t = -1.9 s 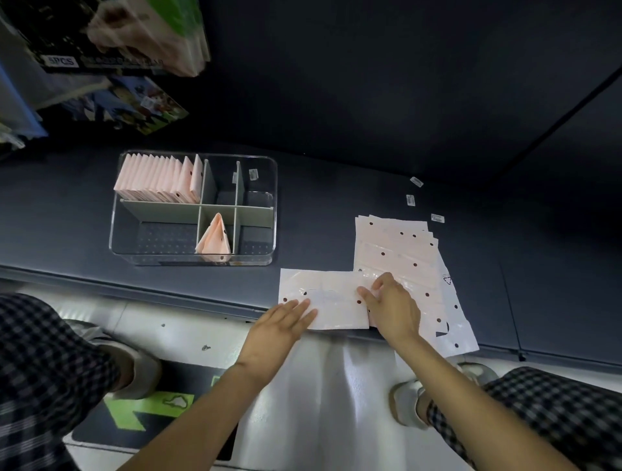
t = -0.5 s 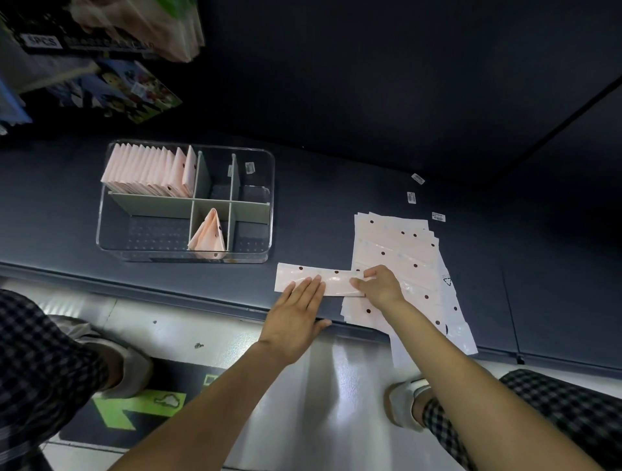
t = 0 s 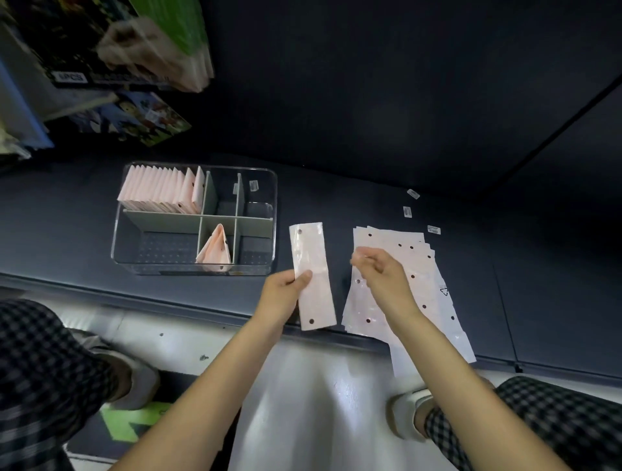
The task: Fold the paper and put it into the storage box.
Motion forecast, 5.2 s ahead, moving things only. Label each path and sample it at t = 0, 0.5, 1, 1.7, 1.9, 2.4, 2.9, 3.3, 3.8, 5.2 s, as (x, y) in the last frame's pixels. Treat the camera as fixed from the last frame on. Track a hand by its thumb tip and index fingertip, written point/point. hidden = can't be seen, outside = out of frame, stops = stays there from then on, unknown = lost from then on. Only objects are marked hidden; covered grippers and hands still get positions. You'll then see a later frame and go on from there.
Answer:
pink polka-dot bag: (313, 276) (306, 289) (303, 304) (297, 281) (283, 275) (261, 256) (239, 235) (222, 239) stops
pink polka-dot bag: hidden hidden hidden hidden hidden (382, 286) (382, 286) (382, 286) (382, 286) (334, 307)
left hand: (307, 270)/(311, 286) (298, 280)/(308, 289) (298, 287)/(292, 274) (280, 286)/(280, 287) (262, 276)/(265, 275) (231, 249)/(232, 246) (209, 251)/(209, 247) (204, 249)/(205, 240) (206, 252)/(203, 240) (296, 318)/(288, 328)
right hand: (352, 252)/(355, 246) (318, 290)/(313, 274) (322, 288)/(314, 288) (304, 291)/(302, 287) (286, 294)/(285, 303) (265, 265)/(258, 265) (241, 236)/(240, 241) (223, 243)/(225, 246) (260, 274)/(259, 257) (378, 278)/(365, 287)

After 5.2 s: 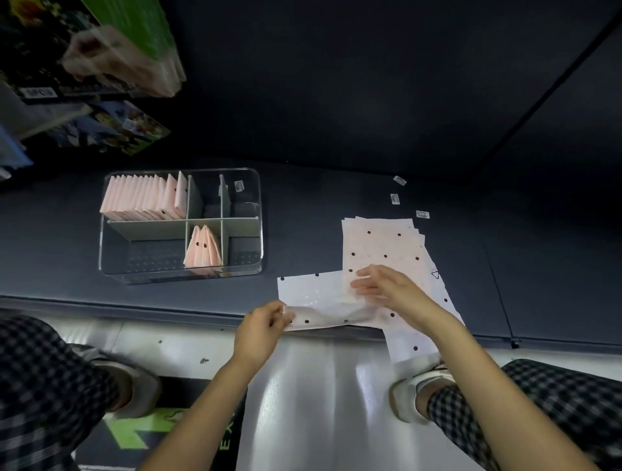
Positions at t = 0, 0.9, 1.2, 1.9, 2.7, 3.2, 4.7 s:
pink polka-dot bag: (326, 300) (322, 299) (320, 299) (317, 291) (325, 287) (343, 265) (325, 236)
left hand: (289, 314)/(282, 325) (305, 357)/(312, 323) (291, 338)/(298, 328) (281, 289)/(285, 281) (318, 292)/(323, 278) (337, 246)/(351, 248) (306, 232)/(311, 228)
right hand: (367, 267)/(355, 278) (356, 325)/(348, 313) (346, 324)/(348, 314) (347, 293)/(352, 284) (339, 264)/(341, 248) (341, 227)/(333, 230) (331, 226)/(319, 236)

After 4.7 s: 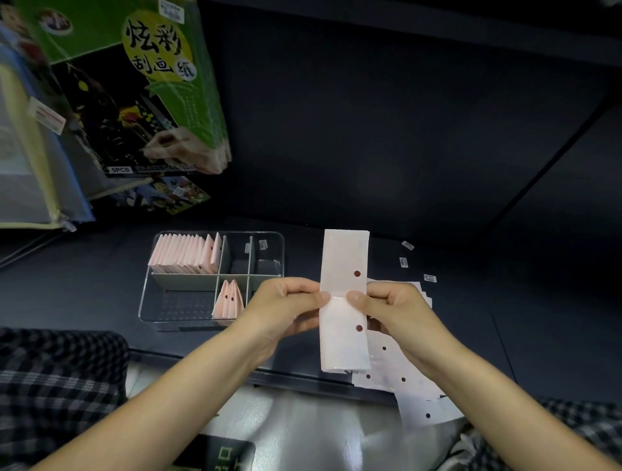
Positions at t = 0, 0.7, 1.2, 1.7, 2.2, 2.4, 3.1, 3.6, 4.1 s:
pink polka-dot bag: (344, 300) (341, 315) (331, 326) (349, 316) (345, 304) (347, 299) (315, 303) (279, 319) (256, 300)
left hand: (329, 296)/(333, 294) (320, 273)/(337, 281) (329, 286)/(339, 291) (344, 314)/(339, 319) (333, 305)/(333, 309) (328, 306)/(330, 307) (303, 317)/(299, 317) (244, 307)/(235, 291) (244, 308)/(234, 310)
right hand: (350, 292)/(339, 300) (359, 292)/(344, 287) (344, 288)/(334, 282) (359, 282)/(354, 284) (362, 278)/(362, 280) (369, 272)/(365, 269) (328, 314)/(327, 318) (287, 327)/(287, 335) (263, 307)/(262, 315)

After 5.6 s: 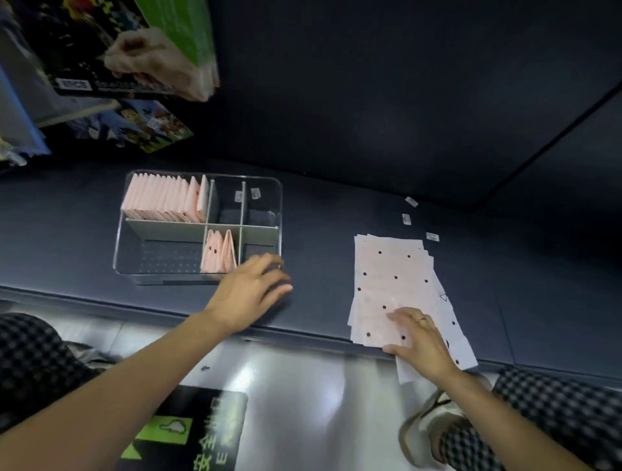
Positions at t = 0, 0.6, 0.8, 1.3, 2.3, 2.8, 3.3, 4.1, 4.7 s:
pink polka-dot bag: (392, 291) (372, 317) (357, 318) (338, 310) (341, 312) (339, 311) (338, 302) (337, 295) (335, 293)
left hand: (290, 285)/(284, 281) (331, 335)/(338, 310) (326, 325)/(319, 327) (305, 292)/(295, 276) (318, 370)/(332, 327) (318, 357)/(332, 324) (317, 329)/(319, 305) (330, 316)/(322, 292) (337, 336)/(337, 294)
right hand: (382, 347)/(387, 315) (345, 329)/(349, 334) (350, 314)/(345, 324) (371, 313)/(373, 321) (333, 342)/(334, 323) (372, 344)/(371, 324) (370, 321)/(367, 322) (369, 284)/(369, 297) (369, 281)/(372, 297)

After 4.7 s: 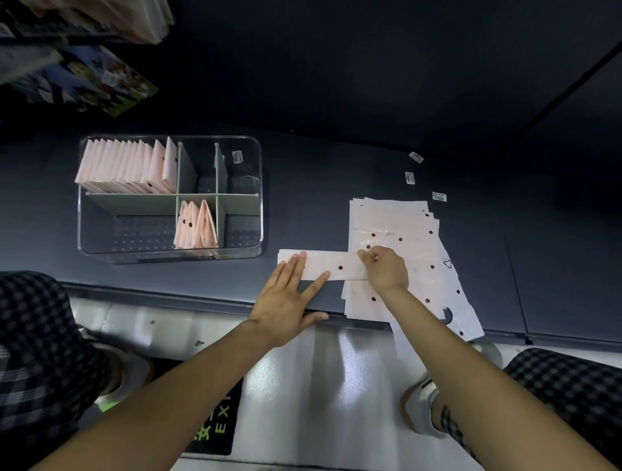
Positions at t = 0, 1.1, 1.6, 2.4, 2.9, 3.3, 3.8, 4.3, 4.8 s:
pink polka-dot bag: (324, 265) (325, 264) (328, 236) (324, 242) (326, 264) (321, 264) (319, 264) (317, 264) (326, 259)
left hand: (329, 310)/(328, 266) (323, 298)/(322, 257) (320, 226)/(336, 237) (311, 236)/(302, 261) (300, 237)/(309, 229) (293, 230)/(296, 224) (301, 227)/(308, 239) (317, 244)/(323, 248) (310, 266)/(306, 260)
right hand: (365, 249)/(368, 266) (367, 269)/(351, 256) (360, 219)/(354, 216) (332, 242)/(326, 250) (339, 242)/(331, 233) (347, 242)/(331, 244) (352, 246)/(329, 250) (336, 239)/(330, 245) (346, 232)/(345, 238)

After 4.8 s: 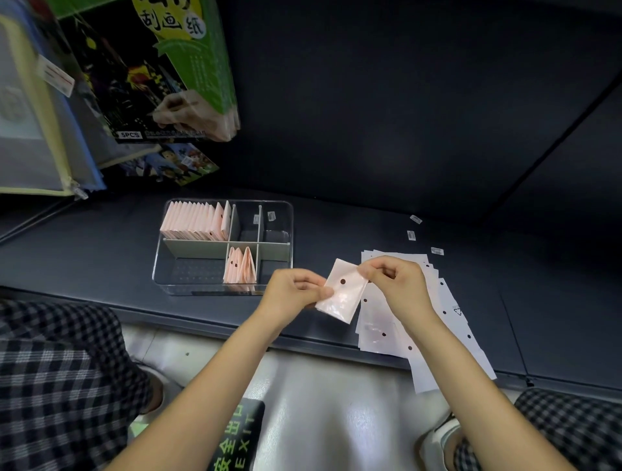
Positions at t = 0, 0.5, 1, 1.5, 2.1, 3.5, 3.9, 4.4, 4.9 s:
pink polka-dot bag: (343, 290) (313, 279) (278, 254) (254, 261) (248, 264) stops
pink polka-dot bag: hidden (429, 320) (429, 320) (429, 320) (429, 320) (431, 336) (419, 320) (358, 310) (348, 320)
left hand: (332, 293)/(329, 287) (301, 282)/(296, 280) (248, 261)/(247, 261) (239, 263)/(241, 262) (245, 269)/(247, 267) (324, 356)/(331, 324) (331, 348)/(335, 323) (332, 328)/(325, 314) (315, 317)/(327, 337)
right hand: (359, 267)/(358, 270) (320, 285)/(318, 296) (284, 256)/(288, 263) (258, 256)/(260, 259) (327, 291)/(329, 282) (437, 327)/(469, 313) (446, 298)/(446, 302) (390, 291)/(389, 290) (381, 318)/(371, 332)

